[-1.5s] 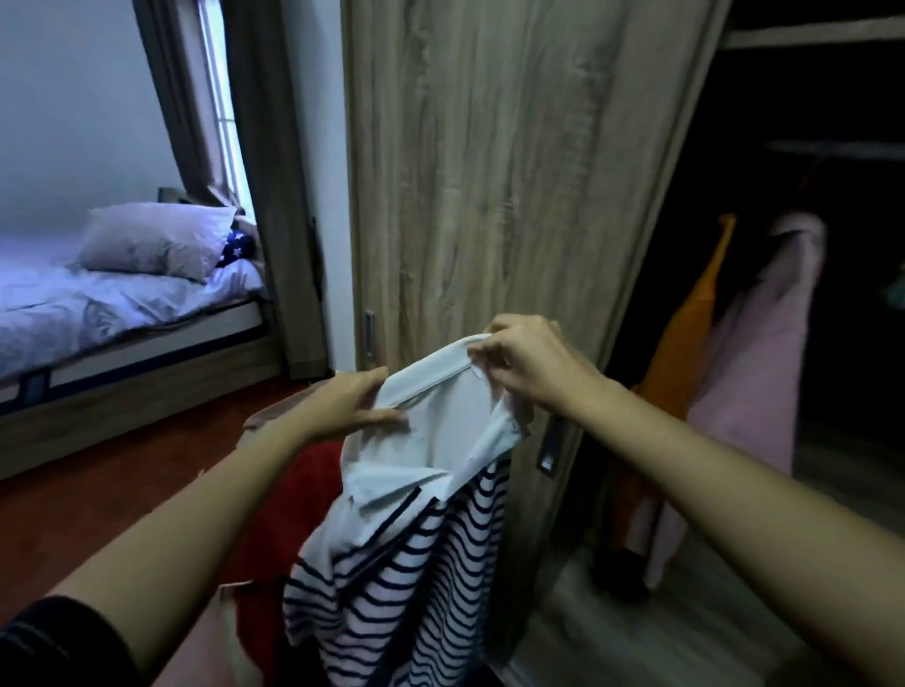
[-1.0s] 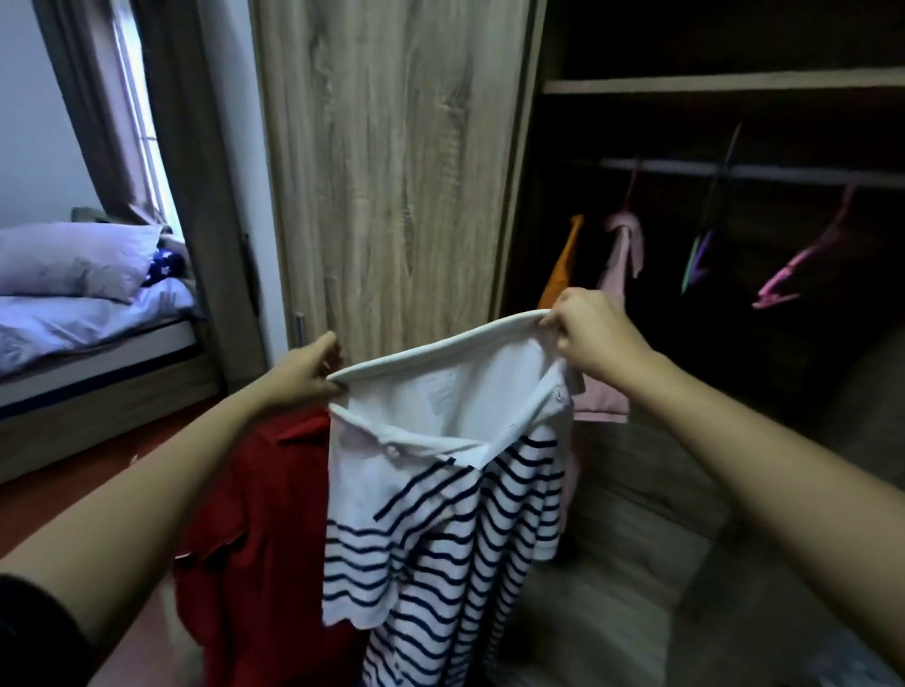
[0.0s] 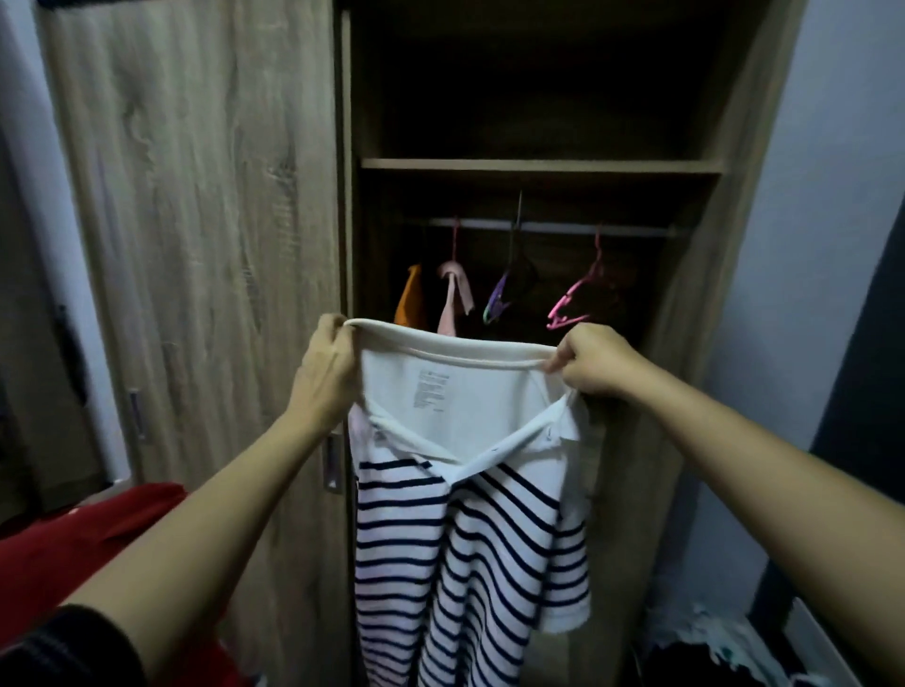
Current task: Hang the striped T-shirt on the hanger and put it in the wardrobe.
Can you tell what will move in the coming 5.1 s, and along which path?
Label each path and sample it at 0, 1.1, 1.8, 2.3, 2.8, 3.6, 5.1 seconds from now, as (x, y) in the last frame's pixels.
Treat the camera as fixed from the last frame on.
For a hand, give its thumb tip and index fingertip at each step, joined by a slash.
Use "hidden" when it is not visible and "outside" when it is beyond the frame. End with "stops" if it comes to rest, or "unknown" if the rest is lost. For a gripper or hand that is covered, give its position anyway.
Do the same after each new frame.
white and navy striped polo shirt: (464, 503) (500, 426) (517, 391) (516, 419) (518, 474) (486, 494) (526, 478)
green plastic hanger: (493, 297) (493, 297) (508, 290) (487, 276) (418, 319) (452, 393) (534, 365)
left hand: (350, 351)/(353, 334) (445, 255)/(448, 271) (508, 275)/(506, 284) (489, 277)/(483, 273) (378, 343)/(377, 336) (423, 407)/(425, 405) (414, 414)/(438, 402)
right hand: (572, 366)/(543, 366) (527, 310)/(516, 318) (547, 320)/(528, 320) (553, 335)/(538, 326) (548, 352)/(535, 343) (497, 360)/(469, 348) (567, 339)/(592, 363)

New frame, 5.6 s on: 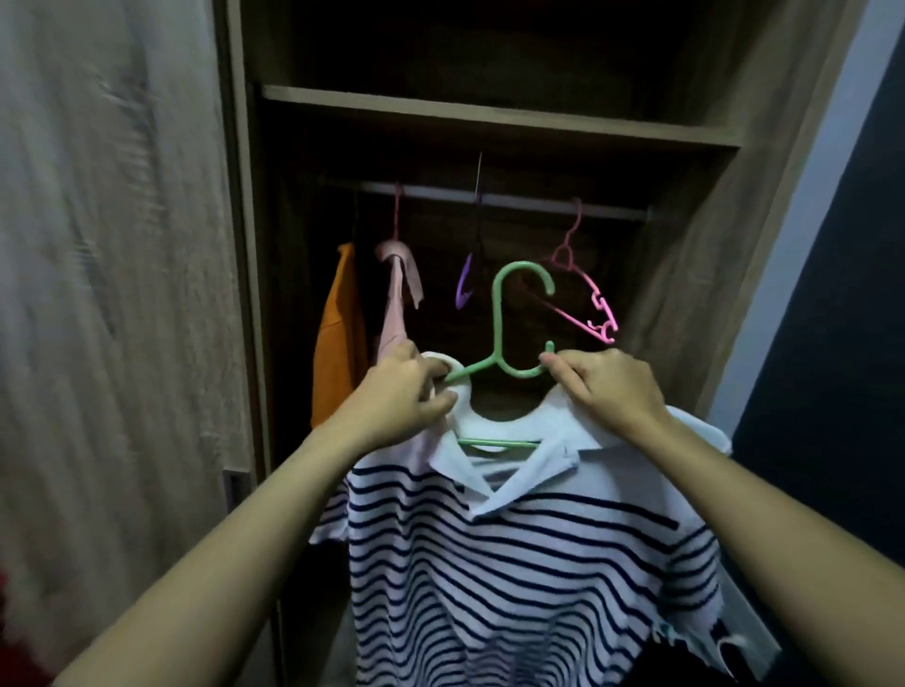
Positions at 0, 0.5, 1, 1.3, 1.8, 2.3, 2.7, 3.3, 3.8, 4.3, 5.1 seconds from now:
white and navy striped polo shirt: (509, 545) (496, 539) (480, 546) (470, 536) (443, 528) (467, 518) (455, 517) (415, 558) (468, 585) (473, 453) (461, 372)
green plastic hanger: (502, 382) (507, 363) (500, 366) (488, 348) (472, 340) (488, 323) (490, 311) (490, 374) (496, 371) (470, 280) (433, 225)
left hand: (451, 395)/(446, 384) (430, 380)/(411, 384) (428, 375)/(422, 380) (395, 352)/(391, 350) (375, 340)/(381, 330) (376, 369)/(366, 355) (364, 370)/(351, 364) (416, 447)/(369, 459) (411, 392)/(427, 410) (420, 310)/(392, 266) (403, 304)/(386, 254)
right hand: (541, 359)/(557, 374) (554, 334)/(578, 363) (561, 347)/(583, 372) (599, 335)/(600, 358) (583, 379)/(585, 393) (592, 371)/(603, 360) (569, 355)/(592, 319) (406, 382)/(419, 397) (452, 401)/(465, 393) (455, 315)/(453, 295) (430, 255)/(425, 259)

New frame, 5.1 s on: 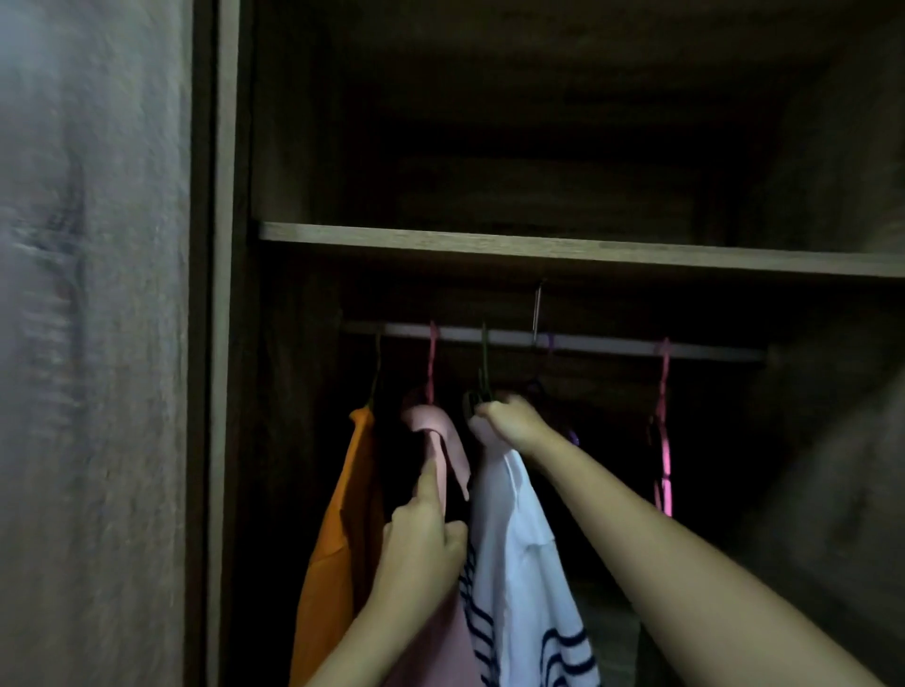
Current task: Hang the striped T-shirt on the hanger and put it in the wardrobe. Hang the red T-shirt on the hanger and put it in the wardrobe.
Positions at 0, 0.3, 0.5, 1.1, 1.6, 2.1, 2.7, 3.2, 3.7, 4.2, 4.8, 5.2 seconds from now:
white and navy striped polo shirt: (516, 567) (514, 595) (527, 618) stops
left hand: (452, 515)/(423, 432) (450, 518)/(422, 436) (459, 529)/(417, 450) outside unknown
right hand: (481, 420)/(476, 428) (484, 439)/(478, 434) (515, 432)/(518, 418) outside unknown

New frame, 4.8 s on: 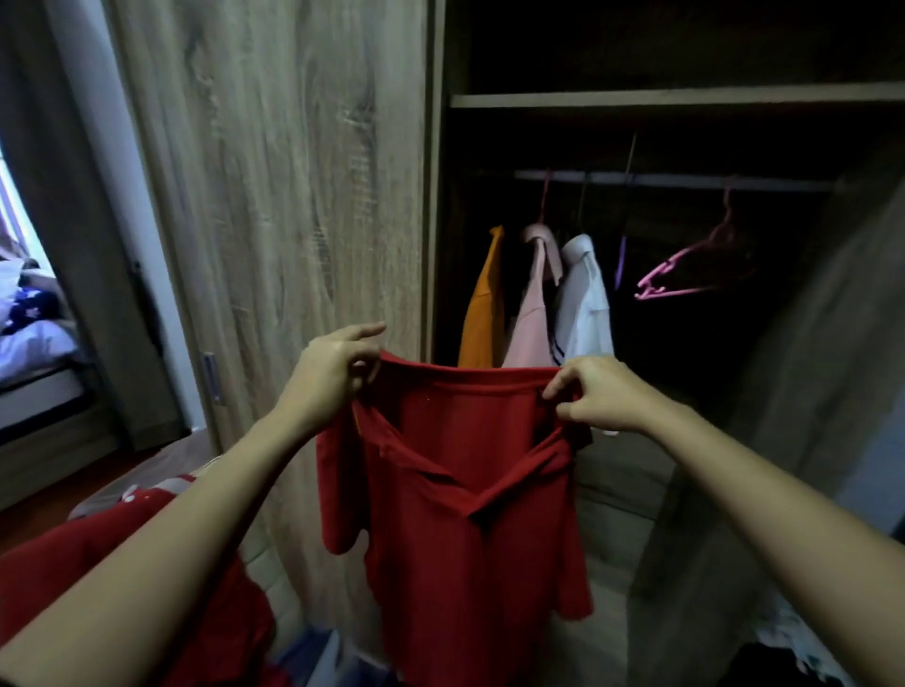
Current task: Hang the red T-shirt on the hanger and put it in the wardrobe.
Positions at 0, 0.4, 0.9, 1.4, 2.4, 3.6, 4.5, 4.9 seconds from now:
red polo shirt with orange trim: (464, 517) (513, 524) (623, 553) (616, 480) (687, 403) (668, 464) (686, 432) (658, 466)
purple plastic hanger: (621, 258) (621, 258) (621, 258) (621, 258) (627, 236) (572, 348) (606, 299) (629, 351)
left hand: (360, 364)/(367, 367) (409, 378)/(421, 368) (498, 394)/(496, 373) (540, 335)/(553, 337) (639, 240)/(626, 230) (509, 359)/(507, 361) (607, 425)/(606, 398) (487, 426)/(529, 390)
right hand: (565, 404)/(539, 396) (682, 405)/(636, 409) (754, 413)/(705, 401) (763, 366)/(718, 353) (741, 305)/(715, 287) (714, 351)/(702, 326) (652, 270)/(695, 278) (676, 331)/(722, 340)

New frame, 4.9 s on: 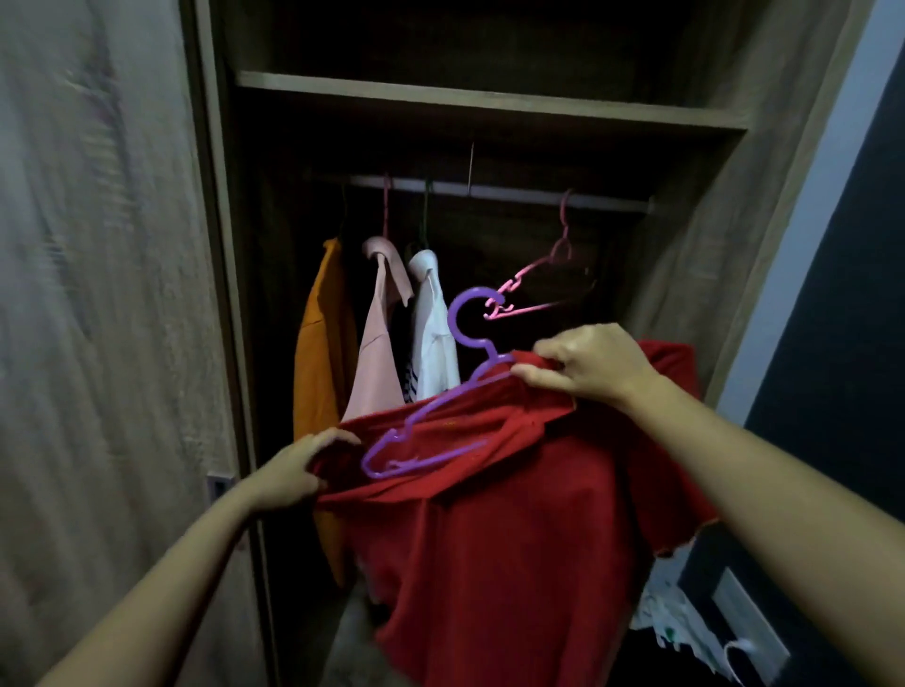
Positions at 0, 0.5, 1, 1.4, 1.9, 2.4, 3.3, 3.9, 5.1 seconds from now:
red polo shirt with orange trim: (509, 517) (429, 511) (437, 510) (414, 524) (392, 523) (418, 497) (454, 419) (561, 377) (485, 379)
purple plastic hanger: (467, 390) (465, 347) (436, 350) (420, 340) (421, 336) (444, 331) (491, 289) (516, 212) (483, 223)
pink plastic hanger: (544, 276) (544, 276) (544, 276) (544, 276) (544, 276) (534, 276) (599, 268) (602, 277) (591, 287)
left hand: (315, 494)/(365, 440) (348, 375)/(321, 353) (338, 371)/(311, 385) (309, 351)/(291, 370) (322, 379)/(349, 373) (418, 402)/(416, 405) (474, 332)/(472, 331) (549, 223)/(551, 242) (476, 262)/(460, 252)
right hand: (513, 364)/(562, 368) (503, 336)/(537, 362) (499, 327)/(516, 365) (544, 355)/(540, 357) (513, 336)/(512, 339) (518, 272)/(525, 281) (597, 304)/(603, 295) (613, 304)/(620, 285) (586, 323)/(610, 267)

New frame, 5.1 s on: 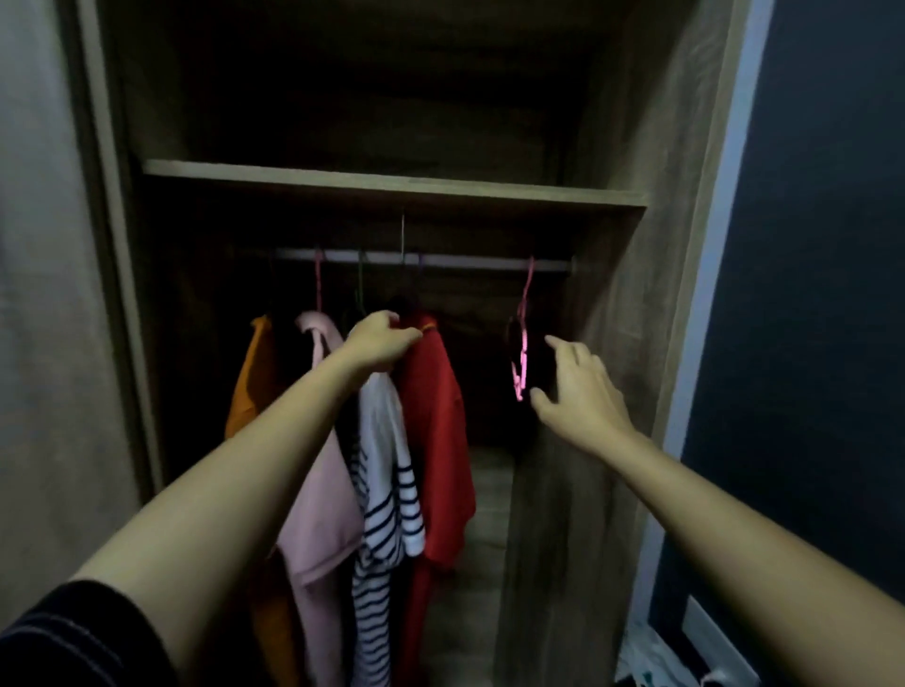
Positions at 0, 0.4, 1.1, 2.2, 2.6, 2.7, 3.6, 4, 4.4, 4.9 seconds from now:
red polo shirt with white trim: hidden outside outside hidden outside outside outside outside (531, 595) (549, 509)
pink plastic hanger: (520, 347) (520, 347) (520, 347) (520, 347) (520, 347) (520, 347) (520, 347) (520, 347) (520, 347) (556, 341)
left hand: (415, 337)/(398, 326) (255, 613)/(226, 583) unknown
right hand: (529, 393)/(545, 336) (344, 617)/(350, 540) outside outside outside outside (390, 565)/(350, 571) (466, 471)/(432, 485) (551, 424)/(519, 439) (571, 420)/(539, 427)

